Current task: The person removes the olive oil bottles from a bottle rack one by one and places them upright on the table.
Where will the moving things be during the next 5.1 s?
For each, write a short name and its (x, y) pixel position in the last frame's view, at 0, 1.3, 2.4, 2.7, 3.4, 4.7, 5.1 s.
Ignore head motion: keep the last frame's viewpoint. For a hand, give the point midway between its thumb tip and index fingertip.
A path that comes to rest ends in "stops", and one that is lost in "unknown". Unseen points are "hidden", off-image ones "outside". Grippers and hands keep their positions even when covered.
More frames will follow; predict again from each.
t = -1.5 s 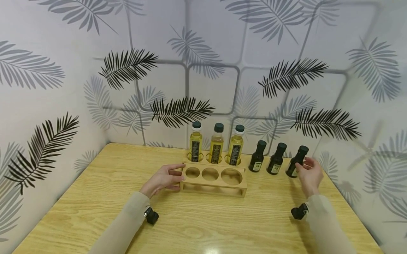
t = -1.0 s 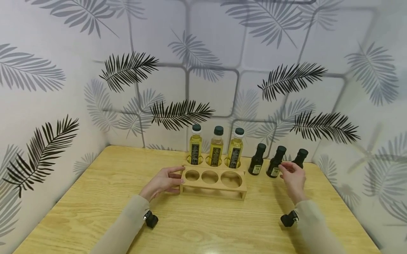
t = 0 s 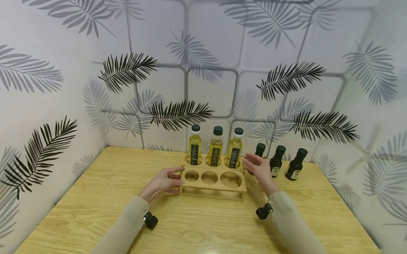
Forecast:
yellow olive oil bottle with green cap: (235, 150) (234, 150) (238, 146) (240, 145) (250, 149) (264, 160) (263, 164)
right hand: (243, 154) (237, 148) (242, 143) (244, 142) (253, 145) (266, 155) (265, 159)

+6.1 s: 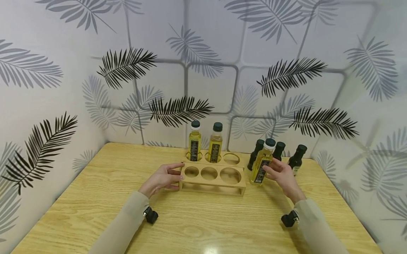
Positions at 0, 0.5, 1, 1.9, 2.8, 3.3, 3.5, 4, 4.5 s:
right hand: (264, 159) (262, 158) (263, 156) (263, 155) (236, 155) (227, 150) (224, 148) (220, 142) (217, 139)

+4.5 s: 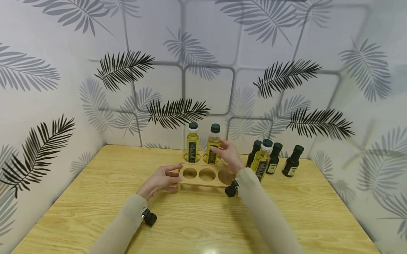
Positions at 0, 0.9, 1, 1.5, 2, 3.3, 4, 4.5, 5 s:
yellow olive oil bottle with green cap: (213, 146) (213, 145) (213, 144) (216, 138) (217, 139) (234, 160) (253, 162) (268, 164) (277, 165)
right hand: (215, 141) (216, 140) (216, 139) (219, 133) (220, 134) (236, 151) (253, 154) (267, 156) (278, 157)

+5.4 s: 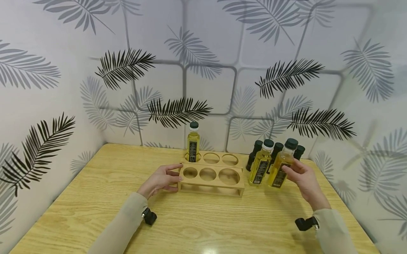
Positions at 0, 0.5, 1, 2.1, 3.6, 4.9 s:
right hand: (280, 158) (280, 159) (280, 160) (285, 158) (247, 166) (216, 162)

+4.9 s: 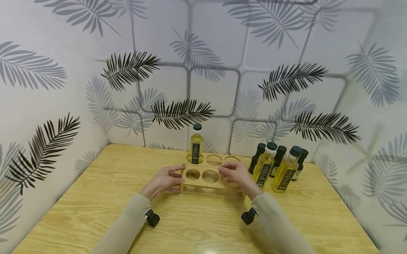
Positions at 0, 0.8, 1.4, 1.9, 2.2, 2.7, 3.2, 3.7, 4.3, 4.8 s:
yellow olive oil bottle with green cap: (196, 146) (196, 146) (196, 146) (196, 146) (196, 146) (196, 146) (196, 146) (198, 144) (203, 138) (208, 145)
right hand: (219, 164) (209, 154) (205, 143) (201, 140) (200, 139) (199, 139) (200, 140) (203, 136) (207, 130) (214, 134)

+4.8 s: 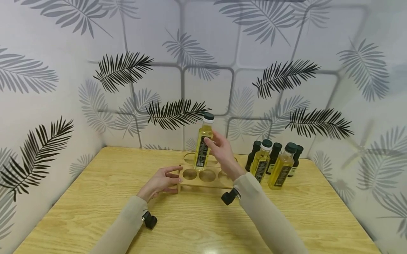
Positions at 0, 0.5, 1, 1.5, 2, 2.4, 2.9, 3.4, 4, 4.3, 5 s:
yellow olive oil bottle with green cap: (204, 144) (220, 156) (240, 157) (255, 158) (265, 160) (275, 161) (283, 165) (293, 168) (306, 172) stops
right hand: (210, 133) (225, 143) (245, 145) (259, 146) (270, 148) (280, 149) (287, 153) (293, 156) (309, 161) (310, 162) (306, 163)

